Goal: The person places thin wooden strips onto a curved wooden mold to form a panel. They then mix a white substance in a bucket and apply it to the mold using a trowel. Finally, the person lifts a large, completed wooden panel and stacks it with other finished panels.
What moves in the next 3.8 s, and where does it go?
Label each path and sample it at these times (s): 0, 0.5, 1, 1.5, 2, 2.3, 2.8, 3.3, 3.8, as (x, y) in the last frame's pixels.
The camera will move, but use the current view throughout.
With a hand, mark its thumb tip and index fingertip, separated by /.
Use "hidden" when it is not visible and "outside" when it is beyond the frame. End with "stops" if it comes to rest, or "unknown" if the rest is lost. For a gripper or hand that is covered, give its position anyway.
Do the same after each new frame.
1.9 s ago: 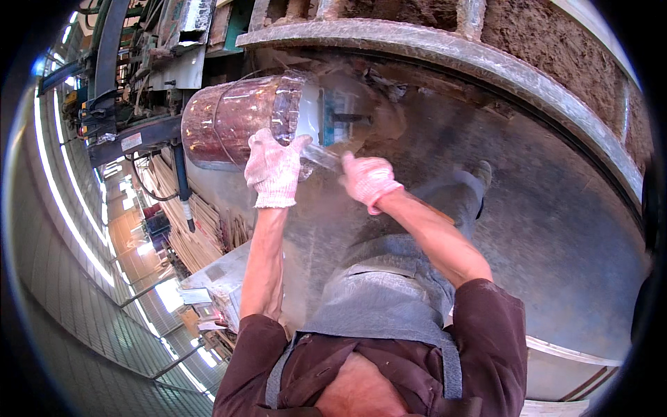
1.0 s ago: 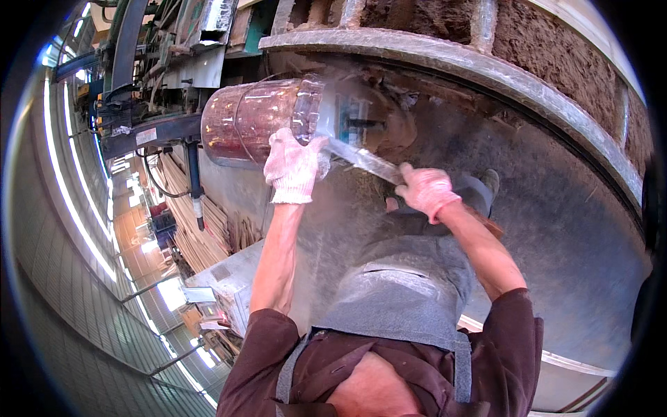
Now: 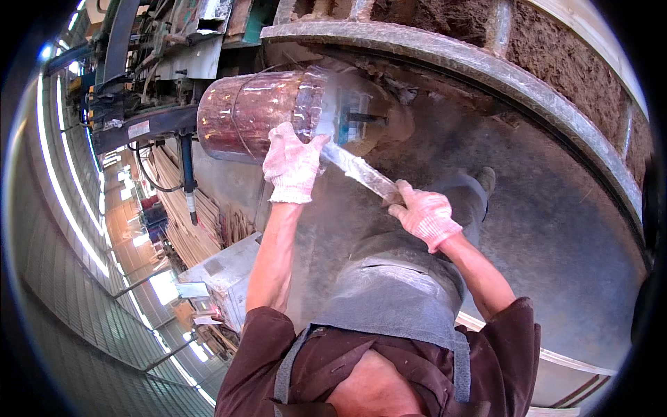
brown glue bucket: (264, 115) (261, 116) (261, 117) (260, 119) (261, 120) (261, 118) (282, 113) (278, 107) (267, 126)
long wooden stirring stick: (375, 181) (391, 171) (395, 185) (396, 185) (388, 178) (396, 175) (379, 181) (359, 211) (342, 199)
left hand: (324, 140)/(289, 130) (325, 140)/(289, 129) (323, 144)/(290, 131) (321, 142)/(288, 132) (323, 143)/(290, 132) (308, 144)/(276, 131) (266, 121)/(248, 110) (250, 116)/(239, 109) (245, 142)/(235, 134)
right hand: (396, 209)/(407, 194) (417, 204)/(429, 188) (421, 225)/(433, 207) (427, 224)/(438, 204) (417, 215)/(427, 196) (431, 217)/(441, 197) (421, 238)/(440, 225) (389, 265)/(412, 261) (348, 219)/(369, 218)

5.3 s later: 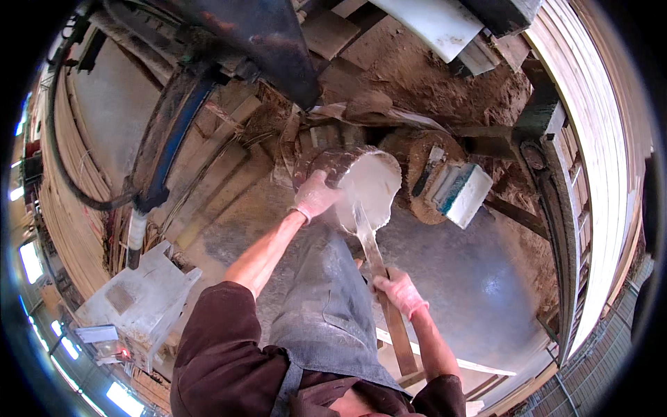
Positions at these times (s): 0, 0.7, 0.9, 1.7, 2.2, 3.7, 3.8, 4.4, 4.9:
brown glue bucket: (356, 188) (354, 158) (349, 157) (346, 159) (357, 154) stops
long wooden stirring stick: (377, 271) (395, 109) stops
blue rectangular glue applicator with handle: (461, 193) (461, 193) (461, 193) (461, 193) (461, 193) (438, 191) (424, 189) (405, 185) (399, 188)
black-handled putty knife: (427, 171) (427, 171) (427, 171) (385, 243) (430, 270) (468, 194) (463, 196) (449, 202) (451, 189)
left hand: (341, 191)/(325, 180) (322, 157)/(309, 153) (316, 158)/(306, 154) (317, 160)/(301, 158) (348, 192)/(341, 182) (458, 220)/(457, 232) (449, 222)/(448, 232) (432, 224)/(429, 235) (429, 226)/(425, 237)
right hand: (376, 280)/(377, 283) (409, 195)/(421, 198) (409, 186)/(424, 186) (373, 267)/(372, 266) (418, 289)/(417, 290) (476, 203)/(476, 203) (470, 201)/(469, 203) (446, 213)/(438, 214) (448, 201)/(443, 200)

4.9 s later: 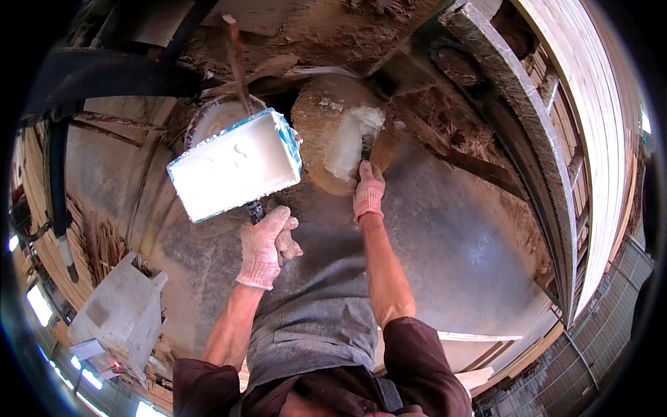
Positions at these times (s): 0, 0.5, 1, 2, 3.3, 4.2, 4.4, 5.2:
blue rectangular glue applicator with handle: (235, 165) (266, 161) (287, 162) (244, 174) (254, 177) (326, 183) (340, 180) (369, 151)
black-handled putty knife: (367, 147) (365, 183) (333, 212) (383, 125) (362, 153) (435, 216) (413, 213) (466, 201)
left hand: (285, 209)/(293, 223) (304, 204)/(311, 216) (330, 209)/(336, 223) (294, 214)/(305, 227) (307, 219)/(313, 229) (384, 208)/(393, 217) (395, 205)/(401, 217) (404, 157)/(411, 165)
right hand: (366, 164)/(362, 164) (373, 226)/(374, 213) (384, 262)/(366, 229) (394, 135)/(398, 132) (390, 180)/(389, 151) (478, 258)/(472, 218) (459, 245)/(440, 226) (482, 216)/(475, 216)

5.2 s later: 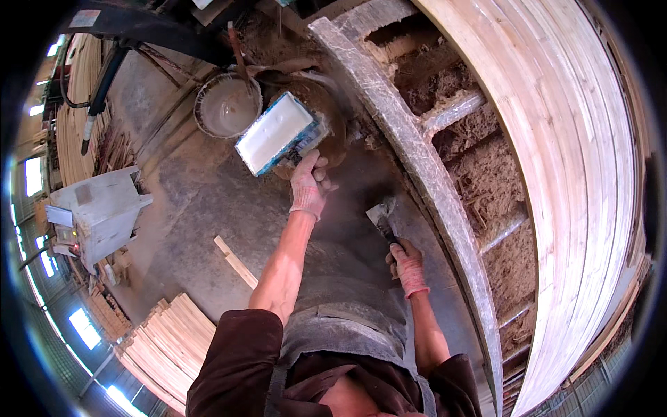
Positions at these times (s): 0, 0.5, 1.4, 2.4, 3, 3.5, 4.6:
black-handled putty knife: (384, 224) (352, 148) (350, 147) (341, 160) (334, 165) (227, 195) (284, 110)
left hand: (314, 151)/(323, 162) (318, 145)/(324, 156) (324, 150)/(334, 158) (261, 220)/(272, 225) (229, 221)/(239, 226) (256, 211)/(269, 220) (271, 133)/(272, 135)
right hand: (393, 245)/(389, 244) (364, 168)/(365, 173) (358, 161)/(360, 161) (358, 192)/(361, 184) (347, 189)/(355, 189) (257, 216)/(267, 200) (469, 176)/(479, 171)

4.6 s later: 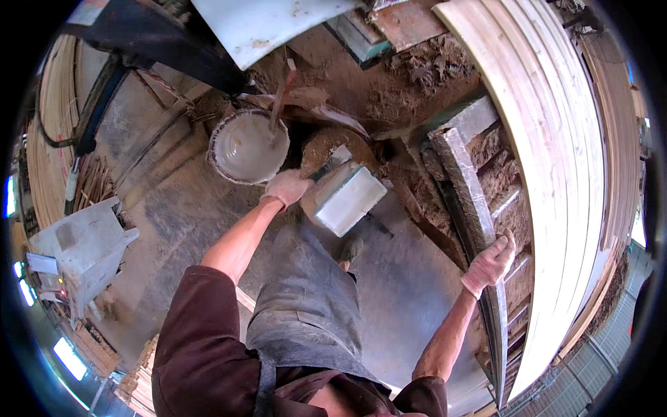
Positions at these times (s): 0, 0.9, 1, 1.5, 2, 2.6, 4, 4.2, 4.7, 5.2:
black-handled putty knife: (329, 165) (323, 174) (323, 174) (330, 160) (295, 182) (320, 278) (335, 259) (348, 244) (331, 226) (322, 250)
left hand: (309, 185)/(304, 184) (268, 237)/(266, 235) (283, 217)/(280, 212) (315, 177)/(308, 173) (297, 201)/(287, 203) (322, 293)/(325, 292) (206, 247)/(210, 250) (206, 257)/(208, 261) (188, 264)/(189, 266) (199, 259)/(201, 259)
right hand: (506, 236)/(509, 230) (493, 223)/(498, 215) (492, 227)/(499, 219) (499, 243)/(504, 231) (497, 236)/(502, 227) (335, 289)/(320, 297) (324, 279)/(340, 275) (339, 267)/(335, 261) (328, 241)/(316, 241) (322, 266)/(308, 268)

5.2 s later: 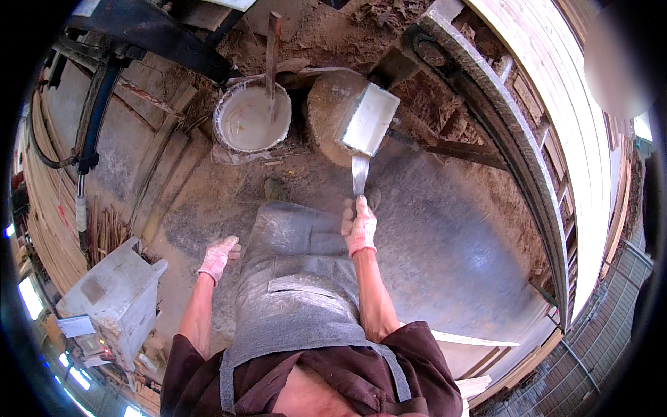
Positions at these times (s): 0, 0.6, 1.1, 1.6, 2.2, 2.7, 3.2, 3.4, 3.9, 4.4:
black-handled putty knife: (360, 177) (372, 160) (383, 159) (377, 156) (375, 144) (360, 193) (373, 162) (368, 154) (367, 198) (342, 200)
left hand: (235, 239)/(236, 242) (234, 241)/(239, 247) (241, 244)/(245, 248) (233, 249)/(237, 253) (234, 250)/(237, 254) (231, 240)/(234, 247) (236, 245)/(237, 248) (237, 254)/(239, 258) (245, 247)/(247, 250) (264, 229)/(267, 229)
right hand: (364, 198)/(351, 205) (368, 182)/(373, 182) (381, 184)/(379, 185) (369, 179)/(382, 174) (375, 167)/(381, 162) (356, 211)/(366, 208) (369, 183)/(378, 179) (367, 171)/(358, 174) (371, 216)/(359, 223) (338, 221)/(349, 214)

